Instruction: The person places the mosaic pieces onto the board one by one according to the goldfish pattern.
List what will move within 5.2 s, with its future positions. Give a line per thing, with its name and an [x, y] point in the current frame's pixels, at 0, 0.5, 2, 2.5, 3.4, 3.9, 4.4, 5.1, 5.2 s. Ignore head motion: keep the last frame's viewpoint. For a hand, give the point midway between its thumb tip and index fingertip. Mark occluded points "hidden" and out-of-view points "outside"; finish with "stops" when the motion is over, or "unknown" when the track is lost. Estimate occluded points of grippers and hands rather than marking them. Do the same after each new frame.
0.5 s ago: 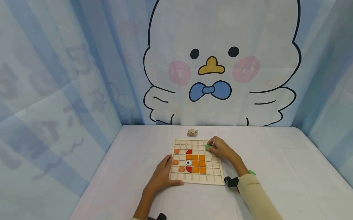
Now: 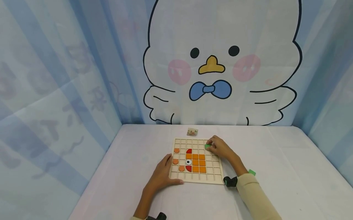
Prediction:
green square tile: [243, 173] [243, 173] [243, 173] [243, 173] [242, 172] [242, 170] [241, 170] [231, 163] [229, 162]
right hand: [208, 145] [208, 146] [218, 148] [228, 153] [242, 171] [242, 171] [242, 171] [231, 163] [230, 162]

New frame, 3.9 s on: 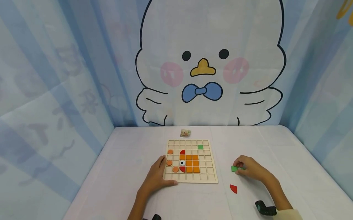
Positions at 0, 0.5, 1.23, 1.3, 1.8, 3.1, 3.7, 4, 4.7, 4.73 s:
green square tile: [234, 169] [233, 169] [223, 162] [222, 162] [211, 158] [201, 152] stops
right hand: [234, 169] [234, 169] [224, 162] [222, 161] [212, 158] [201, 152] stops

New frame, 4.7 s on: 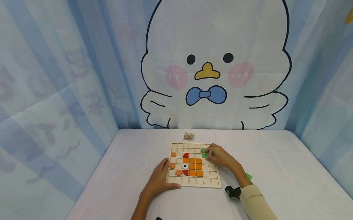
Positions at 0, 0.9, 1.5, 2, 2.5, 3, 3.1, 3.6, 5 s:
green square tile: [249, 177] [249, 177] [249, 177] [247, 175] [246, 175] [244, 173] [243, 173] [235, 168] [212, 156]
right hand: [206, 155] [225, 161] [243, 173] [245, 175] [246, 175] [243, 174] [242, 173] [235, 168] [212, 156]

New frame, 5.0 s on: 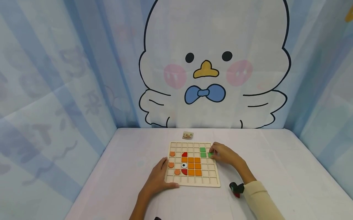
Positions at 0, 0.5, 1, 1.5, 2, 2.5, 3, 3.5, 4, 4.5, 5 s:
red quarter-circle tile: [237, 194] [237, 194] [237, 194] [237, 194] [237, 194] [237, 194] [237, 194] [235, 192] [232, 186] stops
right hand: [211, 155] [210, 154] [209, 155] [209, 154] [212, 155] [220, 164] [232, 185] [234, 191] [229, 186] stops

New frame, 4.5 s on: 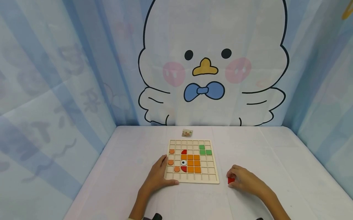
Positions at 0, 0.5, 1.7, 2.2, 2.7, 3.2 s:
red quarter-circle tile: [231, 180] [230, 180] [212, 172] [206, 168] [205, 168] hidden
right hand: [228, 182] [228, 182] [210, 173] [204, 170] [202, 170] unknown

